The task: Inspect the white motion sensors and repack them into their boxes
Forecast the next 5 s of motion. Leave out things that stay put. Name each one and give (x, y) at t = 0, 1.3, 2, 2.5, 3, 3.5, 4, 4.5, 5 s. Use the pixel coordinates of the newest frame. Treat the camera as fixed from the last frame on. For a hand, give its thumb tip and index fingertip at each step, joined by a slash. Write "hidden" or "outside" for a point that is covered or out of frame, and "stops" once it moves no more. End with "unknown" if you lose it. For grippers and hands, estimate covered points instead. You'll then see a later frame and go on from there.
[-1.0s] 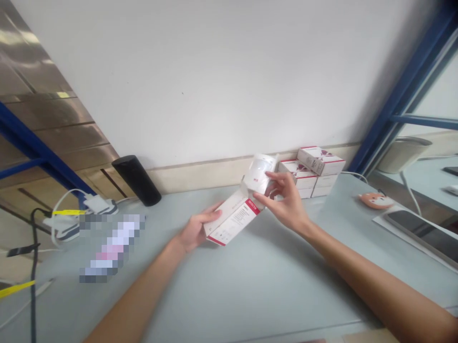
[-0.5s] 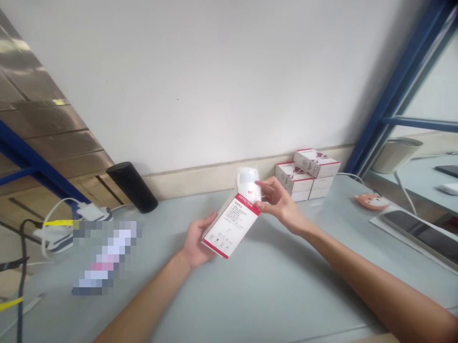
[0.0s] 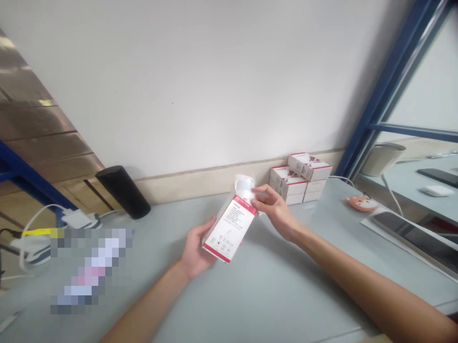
red and white sensor box: (230, 229) (231, 221) (234, 223) (233, 229) (231, 223) (223, 215) (225, 210) (232, 218) (234, 222)
white motion sensor in plastic wrap: (244, 190) (230, 208) hidden hidden (229, 215) (225, 212) (226, 209) (230, 216) (233, 219)
small white mounting piece: hidden hidden hidden hidden hidden (261, 211) (252, 202) hidden hidden
left hand: (218, 217)/(233, 217) (231, 227)/(222, 202) (234, 236)/(237, 218) (233, 234)/(218, 216) (228, 231)/(217, 217) (224, 224)/(213, 219) (221, 221)/(219, 219) (228, 228)/(229, 231) (233, 232)/(231, 235)
right hand: (252, 200)/(254, 195) (242, 222)/(245, 195) (245, 229)/(231, 214) (245, 226)/(236, 210) (249, 217)/(249, 201) (265, 215)/(261, 215) (253, 205)/(254, 205) (247, 215)/(245, 214) (244, 215)/(242, 207)

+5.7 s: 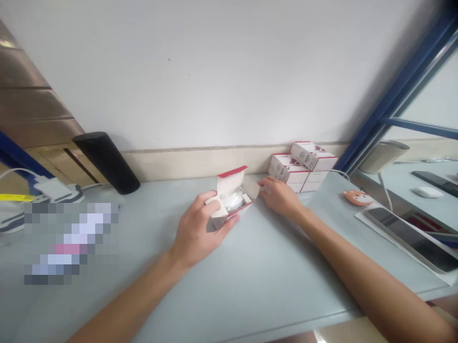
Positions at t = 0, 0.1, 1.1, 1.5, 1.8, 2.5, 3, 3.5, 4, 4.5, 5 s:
red and white sensor box: (230, 201) (227, 202) (225, 203) (218, 206) (216, 206) (232, 209) (237, 212) stops
small white mounting piece: hidden (266, 171) (231, 204) hidden hidden hidden hidden hidden hidden hidden hidden
left hand: (231, 215)/(221, 209) (230, 214)/(221, 210) (229, 214)/(224, 207) (224, 213)/(216, 201) (222, 212)/(214, 194) (225, 211)/(227, 196) (230, 211)/(232, 198) (229, 211)/(232, 193) (229, 212)/(233, 195) stops
right hand: (261, 189)/(259, 186) (266, 175)/(269, 173) (240, 211)/(232, 206) (241, 217)/(223, 206) (236, 220)/(219, 202) (246, 198)/(238, 189) (248, 194)/(244, 190) (248, 199)/(243, 200) (249, 203)/(244, 203) (341, 211)/(336, 188) (304, 169)/(311, 149)

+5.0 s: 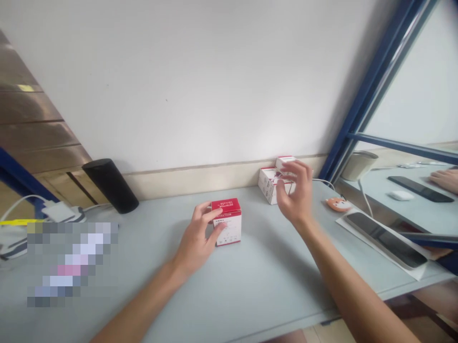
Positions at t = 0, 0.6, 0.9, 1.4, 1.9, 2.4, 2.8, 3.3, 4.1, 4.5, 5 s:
red and white sensor box: (227, 222) (222, 226) (224, 226) (212, 210) (209, 211) (196, 202) (196, 200) (189, 201) stops
red and white sensor box: (270, 181) (270, 181) (270, 181) (270, 181) (270, 181) (269, 180) (270, 179) (271, 179) (219, 211) (228, 219) (236, 221)
left hand: (218, 224)/(220, 211) (221, 225)/(222, 212) (223, 227)/(221, 210) (206, 209)/(197, 204) (212, 222)/(216, 209) (198, 214)/(203, 202) (195, 212)/(199, 200) (192, 212)/(198, 199) (216, 217)/(211, 203) (221, 229)/(219, 211) (224, 234)/(225, 212)
right hand: (281, 183)/(284, 167) (306, 238)/(299, 226) (257, 193)/(253, 188) (222, 225)/(224, 200) (219, 233)/(209, 217) (270, 187)/(267, 176) (271, 189)/(269, 178) (271, 191)/(269, 177) (230, 208)/(227, 193) (231, 211)/(228, 204) (244, 195)/(243, 213)

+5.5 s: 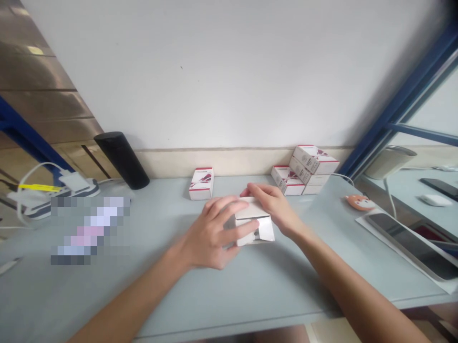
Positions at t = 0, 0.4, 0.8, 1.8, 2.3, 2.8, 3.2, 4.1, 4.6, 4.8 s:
red and white sensor box: (251, 221) (231, 204) (226, 197) (228, 197) (226, 195) (226, 198) (228, 194) (228, 193) (230, 198) (233, 199)
left hand: (233, 234)/(254, 228) (234, 217)/(233, 211) (223, 206)/(226, 203) (220, 207)/(231, 203) (219, 206)/(228, 201) (222, 206)/(230, 200) (221, 205)/(228, 197) (224, 207)/(233, 200) (230, 213)/(237, 202) (231, 214)/(231, 188)
right hand: (248, 183)/(244, 199) (250, 205)/(242, 204) (252, 192)/(240, 184) (248, 195)/(239, 193) (259, 191)/(259, 193) (247, 197)/(240, 192) (247, 191)/(249, 192) (241, 194)/(240, 193) (243, 195)/(241, 198) (248, 189)/(246, 193)

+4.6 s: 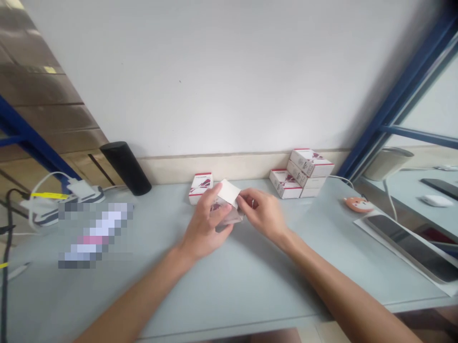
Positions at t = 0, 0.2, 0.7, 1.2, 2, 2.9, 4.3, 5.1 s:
red and white sensor box: (227, 203) (230, 203) (226, 197) (245, 183) (232, 189) stops
white motion sensor: hidden hidden (275, 173) (286, 166) (237, 204) (228, 210) (242, 230) (241, 230)
clear plastic bag: hidden hidden (278, 172) (288, 166) (239, 200) (246, 170) hidden hidden
left hand: (228, 218)/(232, 206) (229, 218)/(229, 193) (224, 203)/(228, 185) (238, 188)/(247, 177) (230, 204)/(236, 204) (225, 208)/(232, 196) (234, 220)/(253, 223) (234, 220)/(252, 227)
right hand: (240, 199)/(239, 202) (245, 194)/(244, 198) (300, 163)/(296, 167) (302, 169)/(302, 174) (249, 185)/(247, 190) (262, 154)/(263, 152) (301, 147)/(297, 155) (320, 140)/(317, 153)

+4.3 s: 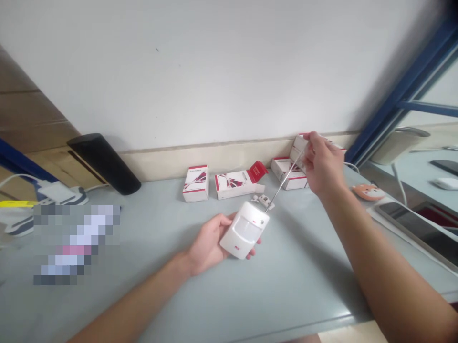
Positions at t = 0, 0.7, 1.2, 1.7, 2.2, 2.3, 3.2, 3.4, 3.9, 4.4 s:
white motion sensor: (245, 231) (244, 231) (246, 232) (244, 233) (236, 226) (231, 221) (223, 211) (224, 210) (220, 208) (220, 209)
clear plastic bag: hidden hidden hidden hidden hidden hidden hidden hidden (255, 169) (260, 178)
left hand: (235, 220)/(257, 221) (235, 219)/(256, 226) (234, 222)/(256, 223) (233, 224)/(256, 223) (224, 216)/(245, 212) (221, 213)/(240, 209) (213, 204)/(231, 200) (216, 206)/(234, 202) (210, 205)/(226, 196) (210, 204)/(227, 197)
right hand: (312, 130)/(305, 140) (336, 120)/(329, 137) (336, 125)/(321, 139) unknown

